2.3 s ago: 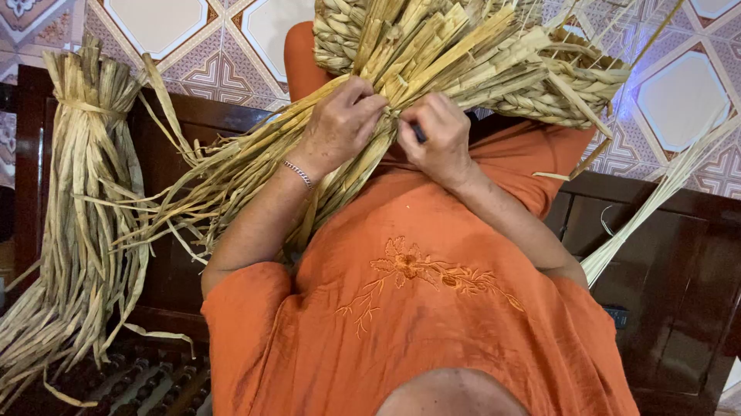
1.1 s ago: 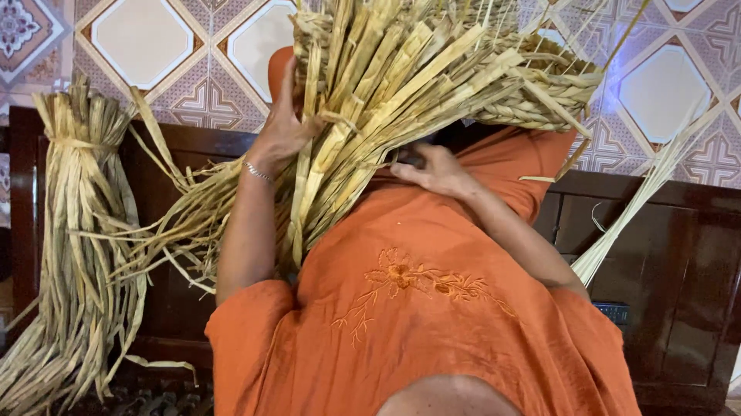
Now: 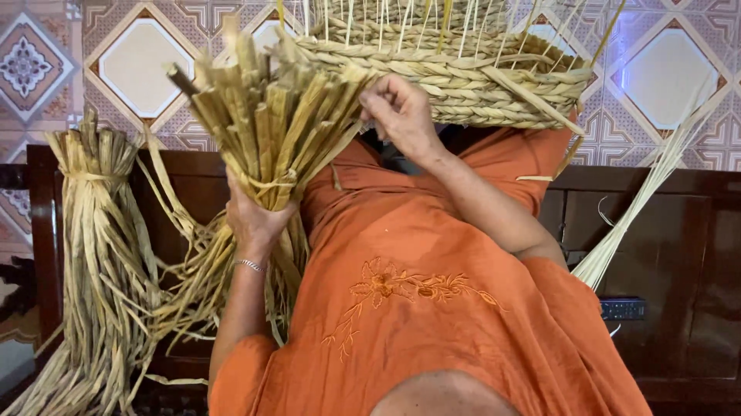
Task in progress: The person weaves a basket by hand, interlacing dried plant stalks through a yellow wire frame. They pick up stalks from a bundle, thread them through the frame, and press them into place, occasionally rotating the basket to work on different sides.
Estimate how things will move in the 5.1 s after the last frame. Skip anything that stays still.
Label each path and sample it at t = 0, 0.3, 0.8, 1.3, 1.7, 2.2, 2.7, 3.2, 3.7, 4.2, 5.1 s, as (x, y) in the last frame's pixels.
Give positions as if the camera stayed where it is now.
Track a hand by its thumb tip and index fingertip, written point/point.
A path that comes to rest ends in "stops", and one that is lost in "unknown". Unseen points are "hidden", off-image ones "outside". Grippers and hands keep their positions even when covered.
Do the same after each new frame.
woven basket with yellow wire frame: (440, 64) (440, 64) (440, 64) (442, 43) (437, 51) (437, 52) (435, 54) (431, 52) (440, 50) (432, 54) (430, 59)
tied bundle of dried stalks: (257, 196) (251, 194) (240, 217) (214, 214) stops
long yellowish dried stalk: (342, 110) (344, 106) (515, 88) outside (634, 111) (626, 88) (613, 127) (528, 78) (556, 141) (521, 117) (541, 67)
left hand: (294, 202)/(224, 163) (285, 198)/(210, 160) (257, 213)/(197, 190) (436, 70)/(442, 48) (473, 84)/(470, 81) (474, 96)/(470, 94) (477, 58)/(487, 27) (488, 107)/(497, 86) (499, 75)/(506, 65) (495, 61)/(501, 21) (502, 89)/(498, 95)

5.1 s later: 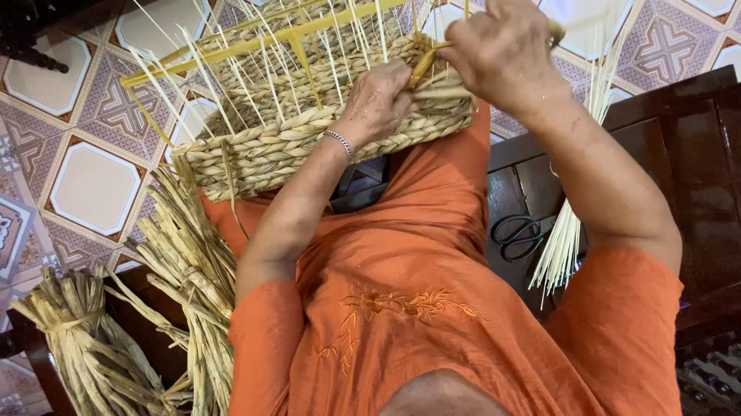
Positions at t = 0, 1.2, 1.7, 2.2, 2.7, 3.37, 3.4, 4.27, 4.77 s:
woven basket with yellow wire frame: (310, 102) (305, 92) (307, 94) (309, 91) (304, 99) (339, 102) (339, 102) (309, 100) (301, 100)
long yellowish dried stalk: (426, 62) (448, 95) (445, 70) (486, 95) (448, 89) (464, 95) (464, 95) (487, 99) hidden
long dried stalk: hidden hidden hidden hidden hidden (192, 179) (194, 176) (395, 111) (543, 63)
left hand: (404, 92)/(403, 98) (399, 70)/(406, 46) (424, 100)/(436, 74) (428, 76)/(427, 73) (422, 61)/(417, 35) (201, 188)/(183, 188) (200, 191)/(185, 191) (399, 97)/(398, 79) (420, 86)/(418, 86)
right hand: (438, 52)/(460, 41) (448, 108)/(461, 85) (462, 57)/(471, 52) (457, 62)/(471, 55) (458, 64)/(473, 69) (477, 63)/(488, 62) (478, 63)/(489, 60) outside (455, 70)/(466, 72)

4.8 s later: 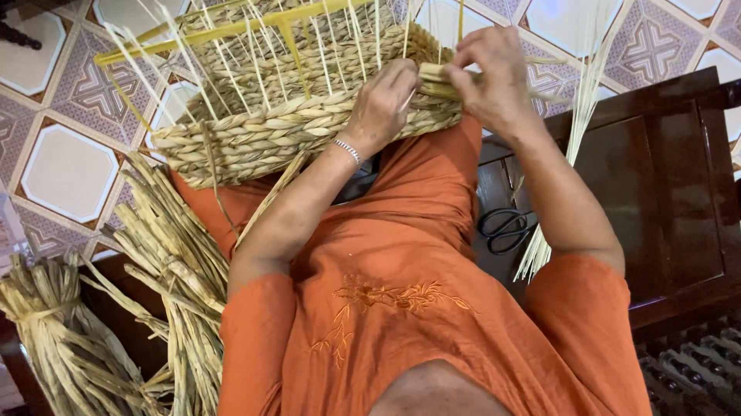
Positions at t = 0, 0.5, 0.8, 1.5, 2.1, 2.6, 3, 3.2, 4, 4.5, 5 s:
woven basket with yellow wire frame: (295, 90) (295, 89) (295, 89) (300, 90) (300, 85) (294, 82) (297, 80) (297, 82) (292, 77) (286, 82) (268, 53)
left hand: (417, 80)/(414, 80) (413, 75)/(412, 76) (419, 52)/(412, 2) (435, 98)/(444, 69) (435, 83)/(431, 71) (429, 55)/(432, 6) (445, 79)/(459, 63) (445, 67)/(449, 65) (441, 50)/(441, 68) (453, 49)/(438, 68) outside/(399, 17)
right hand: (452, 65)/(463, 68) (437, 75)/(454, 64) (469, 73)/(480, 62) (471, 55)/(474, 42) (451, 69)/(466, 56) (464, 92)/(486, 57) (522, 63)/(525, 48) (514, 8)/(508, 5) (458, 20)/(458, 3) (471, 37)/(469, 39) (558, 28)/(515, 24)

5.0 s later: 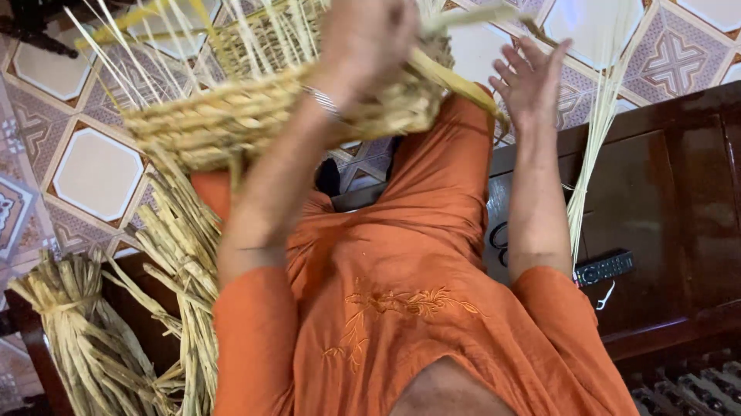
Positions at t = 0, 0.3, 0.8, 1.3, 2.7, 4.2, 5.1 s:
woven basket with yellow wire frame: (284, 75) (339, 49) (341, 112) (326, 142) (324, 137) (326, 141) (331, 135)
left hand: (413, 20)/(409, 41) outside/(303, 7) (226, 136)/(230, 155) (232, 172)/(242, 179) (279, 193)/(267, 180) (273, 189)/(276, 158) (282, 175)/(278, 181)
right hand: (569, 48)/(526, 44) outside/(475, 1) (468, 149)/(467, 107) (375, 249)/(394, 250) (281, 191)/(279, 186) (318, 197)/(321, 184) (319, 151)/(341, 147)

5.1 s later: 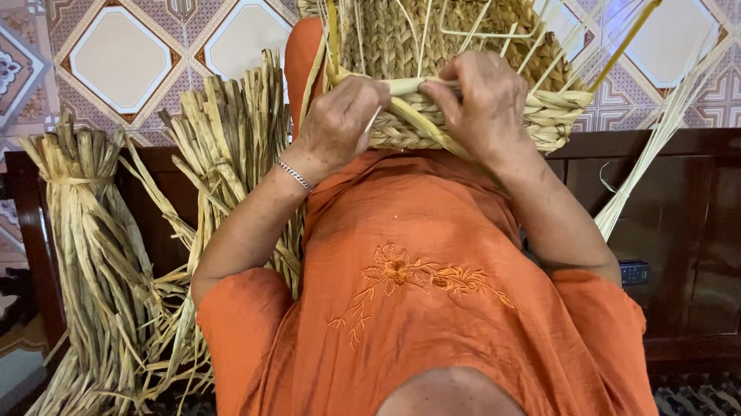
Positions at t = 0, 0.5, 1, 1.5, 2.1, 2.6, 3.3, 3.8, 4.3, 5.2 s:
woven basket with yellow wire frame: (452, 64) (455, 67) (458, 70) (454, 69) (454, 68) (448, 67) (445, 64) (450, 64) (450, 67) (433, 74)
left hand: (381, 92)/(378, 96) (394, 71)/(395, 73) (404, 120)/(425, 75) (410, 96)/(423, 84) (412, 75)/(409, 72) (422, 78)/(437, 62) (439, 120)/(434, 92) (437, 98)/(446, 89) (444, 67)/(440, 61) (272, 117)/(272, 115)
right hand: (428, 78)/(453, 80) (468, 115)/(487, 100) (462, 101)/(469, 104) (492, 87)/(498, 89) (468, 97)/(470, 102) (446, 137)/(458, 117) (461, 96)/(477, 103) (472, 86)/(483, 88) (462, 112)/(479, 113) (419, 156)/(423, 155)

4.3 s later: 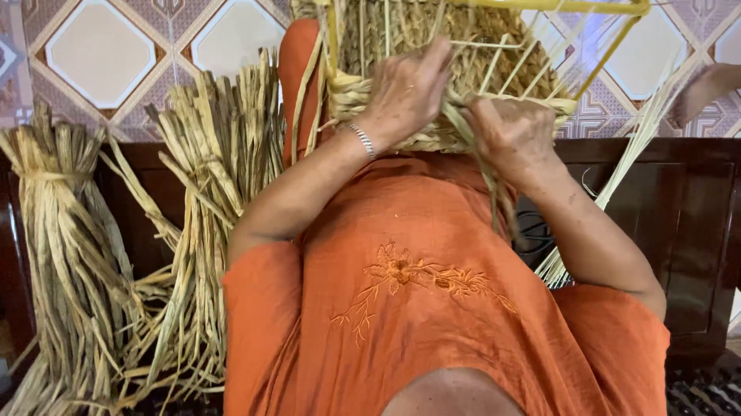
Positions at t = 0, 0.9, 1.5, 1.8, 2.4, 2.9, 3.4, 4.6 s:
woven basket with yellow wire frame: (449, 67) (433, 73) (433, 73) (433, 73) (433, 73) (433, 73) (438, 66) (442, 68)
thin pale dried stalk: hidden (268, 73) (380, 178) (373, 180) (371, 171) (405, 171) (591, 166) (608, 122)
thin tan dried stalk: hidden (309, 135) (305, 90) (291, 75) (370, 137) (417, 141) (404, 175) hidden
left hand: (443, 66)/(440, 61) (266, 113)/(267, 111) (297, 109)/(293, 112) (293, 108)/(293, 111) (349, 171)/(348, 167) (371, 164)/(369, 156) (429, 94)/(432, 74) (434, 86)/(439, 77)
right hand: (461, 113)/(477, 114) (418, 155)/(423, 155) (403, 140)/(389, 134) (390, 148)/(379, 126) (386, 133)/(377, 102) (426, 149)/(408, 129) (554, 106)/(545, 98) (471, 136)/(488, 134)

